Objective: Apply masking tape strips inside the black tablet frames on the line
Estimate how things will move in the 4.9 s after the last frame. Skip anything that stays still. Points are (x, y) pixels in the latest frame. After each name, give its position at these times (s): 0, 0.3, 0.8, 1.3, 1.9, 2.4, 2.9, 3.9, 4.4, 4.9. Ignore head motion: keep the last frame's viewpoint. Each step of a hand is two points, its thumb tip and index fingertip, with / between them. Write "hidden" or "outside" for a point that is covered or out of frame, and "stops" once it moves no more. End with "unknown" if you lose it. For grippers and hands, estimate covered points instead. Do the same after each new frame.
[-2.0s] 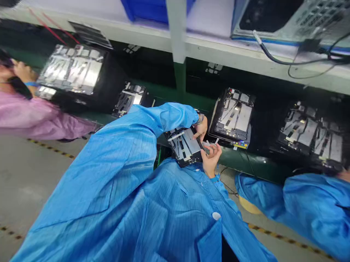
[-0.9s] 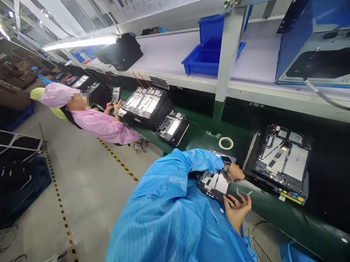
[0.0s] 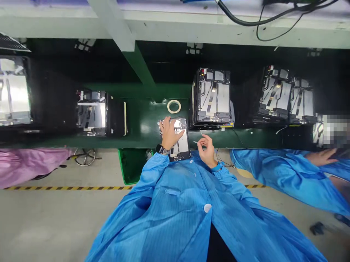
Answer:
left hand: (181, 131)/(177, 121) (179, 126)/(178, 122) (180, 126)/(180, 122) (180, 126)/(177, 121) (181, 128)/(176, 116) (181, 128)/(176, 115) (182, 129)/(177, 116) (182, 130)/(178, 117) (153, 126)/(152, 121) (162, 131)/(160, 125)
right hand: (198, 143)/(202, 134) (192, 139)/(192, 130) (187, 129)/(185, 119) (183, 128)/(182, 117) (182, 126)/(179, 113) (182, 127)/(179, 111) (179, 125)/(179, 111) (183, 125)/(186, 111) (169, 133)/(167, 119) (165, 128)/(155, 119)

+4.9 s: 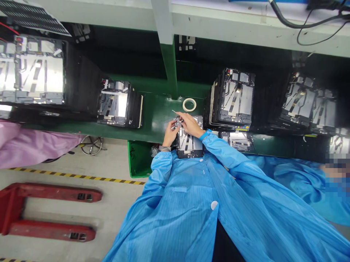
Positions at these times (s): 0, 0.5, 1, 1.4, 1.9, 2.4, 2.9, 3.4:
black tablet frame: (189, 137) (189, 137) (189, 137) (189, 137) (189, 137) (189, 137) (190, 137) (122, 111)
left hand: (179, 127)/(178, 121) (179, 125)/(178, 121) (179, 126)/(176, 118) (180, 125)/(181, 121) (180, 124)/(181, 122) (181, 125)/(181, 122) (184, 143)/(177, 135) (103, 107)/(105, 106)
right hand: (184, 123)/(176, 114) (185, 125)/(180, 116) (185, 132)/(181, 126) (187, 128)/(182, 125) (187, 132)/(182, 126) (192, 131)/(187, 127) (200, 148)/(201, 139) (165, 146)/(161, 136)

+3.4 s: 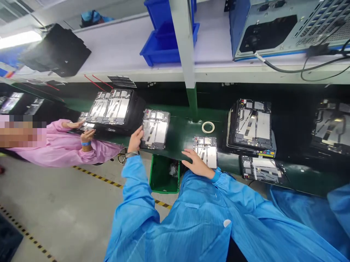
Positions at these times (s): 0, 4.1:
left hand: (144, 127)/(145, 126) (218, 189)/(220, 187)
right hand: (183, 160)/(180, 151) (270, 183)/(286, 193)

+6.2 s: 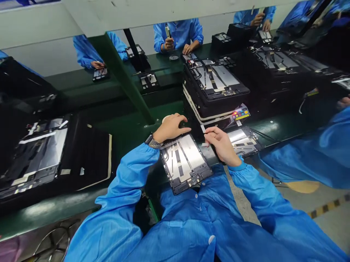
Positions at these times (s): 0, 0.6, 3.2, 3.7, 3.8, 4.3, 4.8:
left hand: (189, 130)/(187, 125) (180, 137)/(186, 133) (185, 136)/(185, 128) (183, 137)/(181, 127) (183, 136)/(181, 127) (167, 127)/(168, 118) (159, 146)/(155, 138)

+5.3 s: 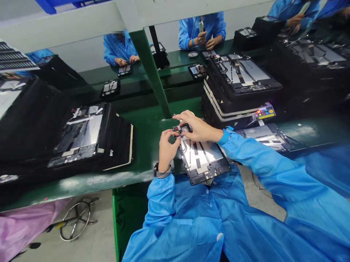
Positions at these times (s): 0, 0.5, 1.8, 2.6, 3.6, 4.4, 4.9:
left hand: (180, 138)/(179, 136) (179, 136)/(179, 136) (179, 135)/(174, 124) (178, 135)/(178, 130) (177, 135)/(180, 132) (181, 132)/(181, 131) (187, 157)/(180, 145)
right hand: (186, 132)/(172, 119) (185, 133)/(169, 124) (192, 137)/(187, 130) (195, 128)/(191, 127) (192, 135)/(187, 134) (198, 132)/(192, 131) (224, 160)/(223, 146)

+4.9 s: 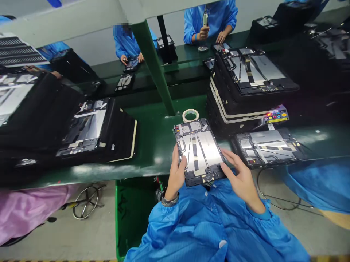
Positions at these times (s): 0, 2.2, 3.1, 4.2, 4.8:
black tablet frame: (199, 151) (156, 145) stops
black tablet frame: (269, 148) outside (330, 151) hidden outside
black tablet frame: hidden (219, 164) (200, 149) (202, 145) (215, 131)
left hand: (185, 158)/(179, 145) (278, 203)/(271, 175) (171, 120)/(175, 117) (172, 146)/(184, 151) (192, 141)/(191, 146)

